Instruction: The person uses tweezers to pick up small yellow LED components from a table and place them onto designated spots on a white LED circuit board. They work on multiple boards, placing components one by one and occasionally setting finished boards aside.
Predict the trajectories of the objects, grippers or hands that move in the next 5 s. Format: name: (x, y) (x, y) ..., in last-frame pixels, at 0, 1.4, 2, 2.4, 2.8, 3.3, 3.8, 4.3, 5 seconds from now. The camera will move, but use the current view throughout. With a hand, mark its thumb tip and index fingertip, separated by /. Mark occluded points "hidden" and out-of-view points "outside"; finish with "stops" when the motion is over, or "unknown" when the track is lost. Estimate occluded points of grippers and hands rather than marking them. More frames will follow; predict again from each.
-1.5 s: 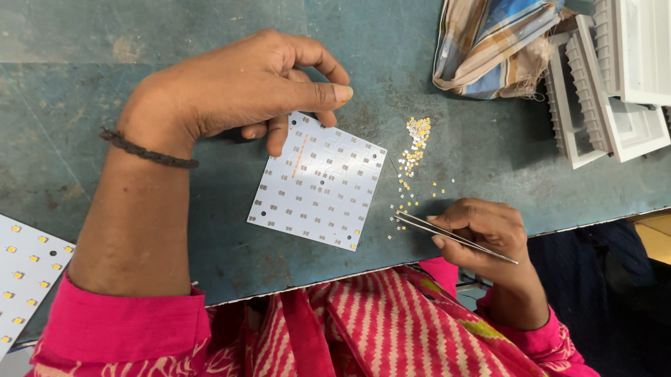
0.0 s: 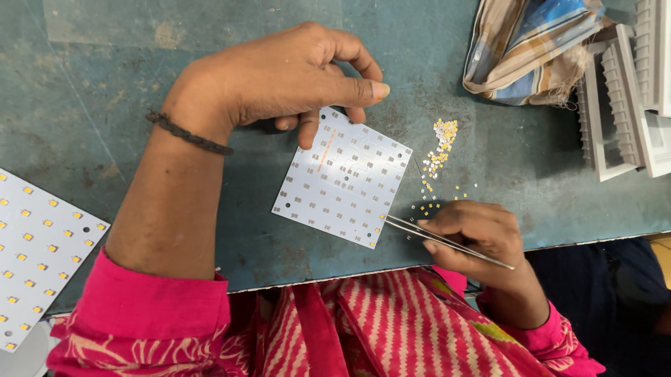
metal tweezers: (450, 242) (478, 231) (444, 244) (476, 215) (468, 230) (465, 227) (452, 236) (470, 212) (470, 212)
white square circuit board with mostly empty pads: (342, 177) (338, 190) (339, 191) (338, 192) stops
small yellow LED chip: (383, 217) (375, 245) stops
small yellow LED chip: hidden (421, 202) (384, 216) stops
small yellow LED chip: hidden hidden hidden hidden hidden (404, 198) (388, 212) stops
left hand: (379, 95)/(375, 93) (375, 116)/(373, 108) (377, 117)/(373, 110) (370, 119)/(368, 108) (371, 122)/(367, 110) (372, 122)/(369, 110) (377, 123)/(373, 114) (371, 126)/(367, 116) (371, 124)/(370, 112)
right hand: (427, 243)/(433, 227) (454, 227)/(463, 224) (421, 246)/(427, 234) (453, 208)/(457, 200) (444, 228)/(451, 216) (443, 225)/(453, 215) (428, 235)/(434, 224) (449, 201)/(455, 198) (447, 200)/(453, 196)

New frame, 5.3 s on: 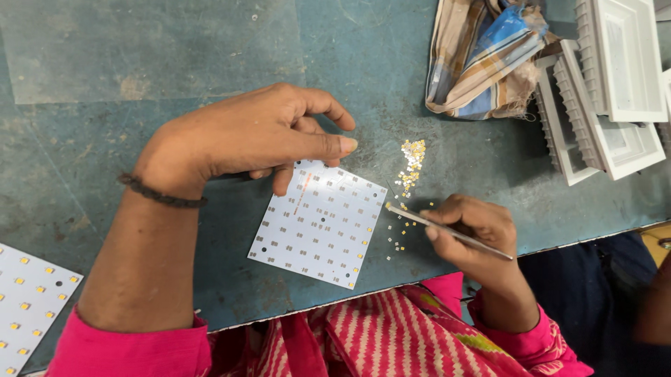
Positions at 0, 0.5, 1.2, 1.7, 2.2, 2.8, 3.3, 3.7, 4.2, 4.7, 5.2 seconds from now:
metal tweezers: (450, 232) (437, 241) (476, 232) (483, 230) (486, 232) (445, 241) (464, 228) (455, 228) (460, 230) (454, 229) (478, 212)
small yellow LED chip: (388, 205) (373, 218) (381, 221) stops
small yellow LED chip: hidden hidden hidden (424, 200) (429, 205) (379, 216) (385, 214) stops
small yellow LED chip: hidden hidden hidden hidden hidden hidden hidden hidden (403, 191) (389, 205) (392, 201)
left hand: (348, 151)/(347, 136) (348, 152)/(347, 136) (353, 144)/(342, 130) (353, 144)/(341, 126) (352, 147)/(344, 130) (351, 162)/(354, 143) (359, 161)/(358, 141) (361, 163)/(358, 142) (362, 163)/(359, 141) (366, 165)/(363, 146) (362, 159)/(360, 140)
right hand: (426, 224)/(436, 222) (416, 241)/(422, 230) (461, 222)/(468, 216) (462, 226)/(467, 218) (461, 228)/(465, 221) (421, 241)/(429, 230) (444, 219)/(450, 216) (436, 221)/(443, 213) (440, 224)/(447, 217) (431, 228)/(436, 219) (456, 202)/(461, 197)

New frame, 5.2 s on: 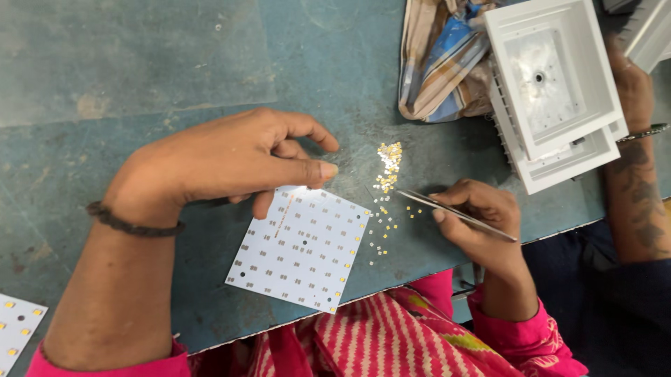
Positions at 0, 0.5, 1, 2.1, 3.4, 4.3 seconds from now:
metal tweezers: (457, 215) (453, 209) (450, 212) (446, 217) (438, 218) (451, 234)
right hand: (435, 206)/(440, 201) (432, 205)/(435, 197) (429, 208)/(434, 199) (423, 209)/(427, 206) (418, 212)/(422, 202) (426, 229)/(431, 223)

